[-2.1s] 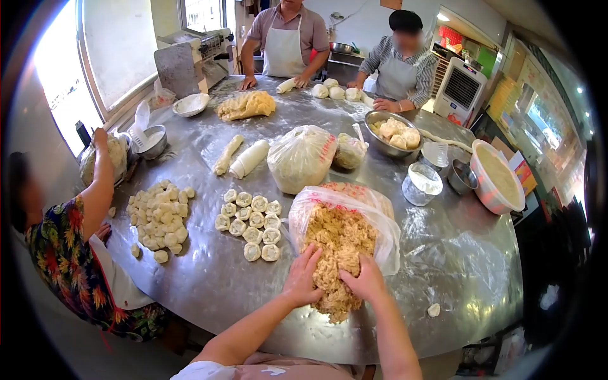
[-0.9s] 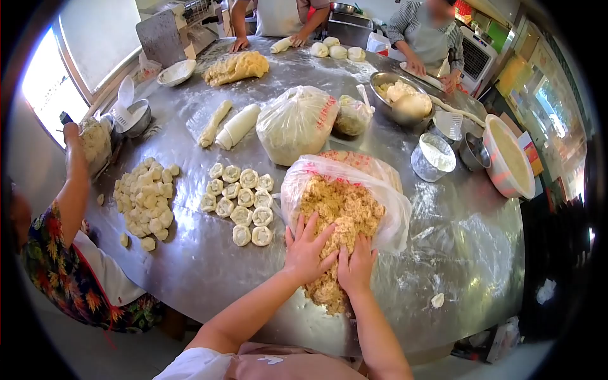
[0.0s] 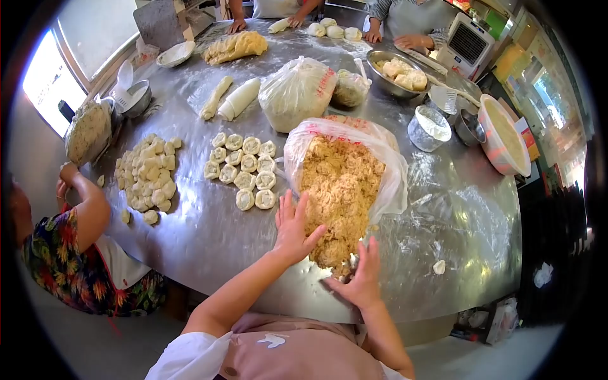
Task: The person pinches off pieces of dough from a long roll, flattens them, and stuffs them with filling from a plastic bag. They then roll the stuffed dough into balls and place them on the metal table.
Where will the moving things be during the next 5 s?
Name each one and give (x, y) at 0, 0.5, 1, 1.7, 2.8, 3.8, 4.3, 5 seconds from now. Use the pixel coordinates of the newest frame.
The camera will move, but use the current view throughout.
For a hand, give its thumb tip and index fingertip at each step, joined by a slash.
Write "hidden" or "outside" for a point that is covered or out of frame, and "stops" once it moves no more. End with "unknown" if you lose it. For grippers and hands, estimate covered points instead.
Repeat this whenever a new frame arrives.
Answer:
round stuffed dough piece: (245, 199) (245, 199) (245, 199) (247, 201) (295, 261) (306, 267) (304, 273) (307, 275)
left hand: (325, 228)/(304, 194) (335, 236)/(308, 201) (337, 249)/(328, 214) (254, 206)/(238, 199) (302, 258)/(307, 255) (314, 263)/(319, 256) (314, 273)/(319, 268) (314, 272)/(320, 267)
right hand: (329, 278)/(365, 242) (314, 253)/(348, 221) (342, 239)/(361, 220) (350, 259)/(357, 250) (331, 257)/(334, 245) (336, 245)/(341, 234) (330, 246)/(334, 236) (335, 242)/(338, 235)

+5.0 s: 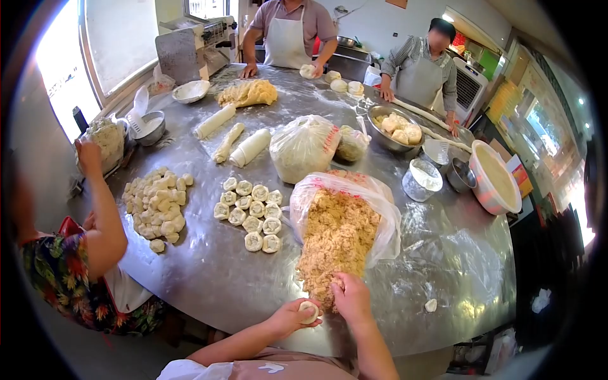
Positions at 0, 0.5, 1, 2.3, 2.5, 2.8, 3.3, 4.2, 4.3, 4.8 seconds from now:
round stuffed dough piece: (308, 312) (313, 298) (310, 291) (310, 290) (312, 291) (314, 296) (317, 301) (316, 300) (316, 300) (307, 294)
left hand: (314, 309)/(319, 305) (311, 285)/(322, 282) (311, 285)/(318, 278) (312, 286)/(318, 278) (311, 285)/(320, 278) (314, 296)/(324, 289) (322, 299)/(331, 291) (328, 308)/(334, 278) (314, 300)/(308, 263) (323, 287)/(333, 280)
right hand: (334, 283)/(337, 277) (318, 292)/(319, 285) (323, 299)/(326, 286) (337, 285)/(341, 277) (316, 305)/(334, 273) (304, 309)/(317, 286) (324, 296)/(320, 290) (328, 283)/(315, 288) (323, 283)/(314, 289) (347, 282)/(345, 253)

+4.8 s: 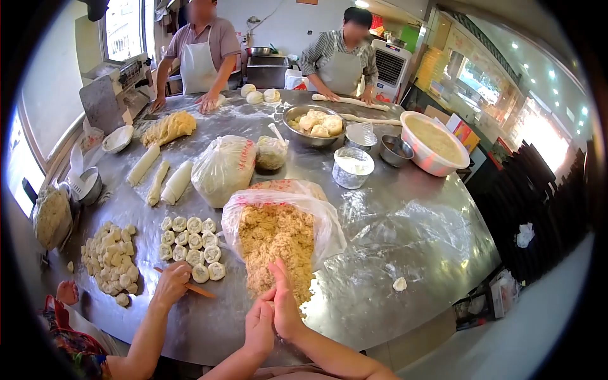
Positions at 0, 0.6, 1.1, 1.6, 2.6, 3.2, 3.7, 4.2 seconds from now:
round stuffed dough piece: (253, 312) (243, 308) (242, 316) (246, 322) (249, 322) (246, 317) (247, 320) (255, 321)
left hand: (266, 301)/(277, 291) (224, 294)/(243, 301) (246, 307)/(256, 302) (244, 309)/(257, 305) (249, 311)/(264, 309) (246, 307)/(260, 303) (244, 309)/(264, 314) (248, 309)/(260, 308)
right hand: (281, 292)/(276, 264) (244, 311)/(241, 295) (258, 308)/(246, 307) (256, 314)/(245, 322) (263, 313)/(245, 322) (252, 319)/(243, 311) (249, 323)/(242, 307) (253, 321)/(251, 310)

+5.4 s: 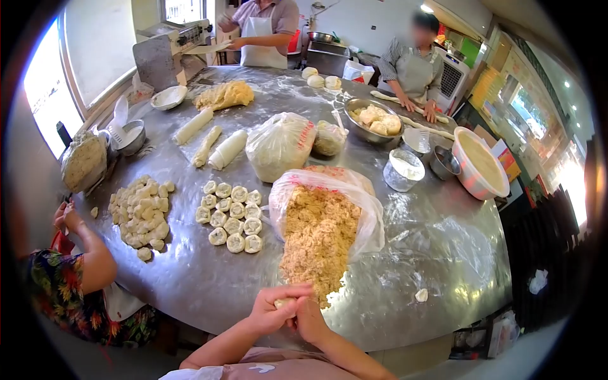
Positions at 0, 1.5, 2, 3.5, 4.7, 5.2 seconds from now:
round stuffed dough piece: (285, 304) (301, 296) (308, 298) (442, 232) stops
round stuffed dough piece: hidden hidden hidden (201, 231) (215, 254) (280, 286)
left hand: (291, 294)/(304, 288) (304, 278)/(316, 274) (311, 279)/(326, 276) (241, 269)/(236, 260) (219, 250)/(219, 243) (284, 284)/(287, 276)
right hand: (298, 299)/(281, 304) (324, 285)/(300, 292) (325, 286)/(305, 289) (325, 295)/(330, 285) (337, 287)/(341, 282) (332, 280)/(333, 272)

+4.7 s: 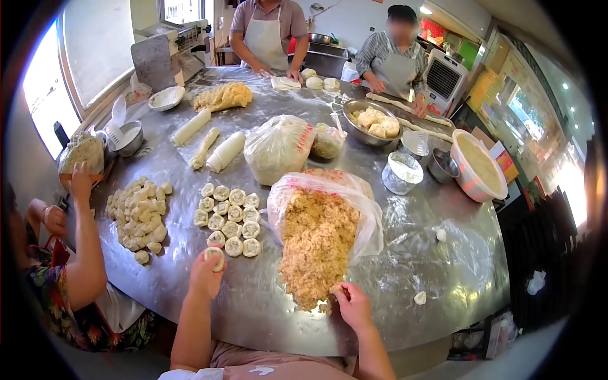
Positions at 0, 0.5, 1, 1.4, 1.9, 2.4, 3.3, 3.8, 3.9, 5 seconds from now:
round stuffed dough piece: (214, 258) (279, 290) (292, 292) (297, 290) (295, 285) (294, 288) (293, 292) (287, 290) (292, 295) (310, 296)
left hand: (217, 254)/(217, 247) (283, 288)/(286, 281) (285, 280)/(298, 278) (285, 278)/(299, 275) (294, 284)/(298, 276) (296, 288)/(298, 279) (299, 293)/(300, 280) (289, 285)/(297, 275) (296, 291)/(304, 281) (304, 295)/(313, 285)
right hand: (337, 291)/(340, 286) (331, 284)/(332, 277) (303, 289)/(302, 281) (301, 290)/(302, 280) (299, 291)/(303, 281) (298, 294)/(303, 281) (305, 295)/(308, 288) (298, 306)/(317, 275) (286, 315)/(305, 277) (331, 283)/(320, 263)

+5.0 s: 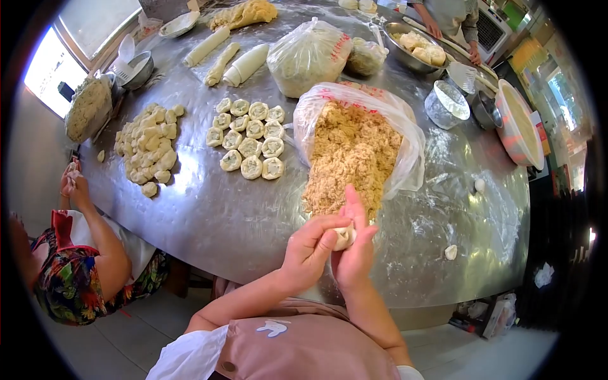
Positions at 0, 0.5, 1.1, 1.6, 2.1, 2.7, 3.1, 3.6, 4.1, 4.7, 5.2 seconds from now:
round stuffed dough piece: (343, 237) (341, 238) (335, 235) (319, 242) (318, 231) (320, 244) (318, 238) (456, 201) (478, 193) stops
round stuffed dough piece: hidden hidden hidden hidden (215, 155) (215, 155) (215, 155) (215, 155) (214, 155) (221, 174) (317, 225)
left hand: (334, 234)/(345, 221) (316, 214)/(321, 185) (326, 215)/(341, 227) (323, 222)/(341, 226) (319, 220)/(336, 203) (315, 214)/(344, 210) (334, 224)/(352, 210) (283, 197)/(282, 182) (223, 154)/(203, 151) (217, 169)/(218, 160) (316, 216)/(330, 210)
right hand: (370, 220)/(355, 193) (352, 221)/(343, 214) (371, 238)/(373, 188) (328, 236)/(318, 224) (341, 234)/(321, 227) (342, 234)/(308, 242) (337, 237)/(322, 238) (475, 225)/(455, 207) (339, 242)/(352, 226) (351, 234)/(359, 227) (374, 223)/(377, 212)

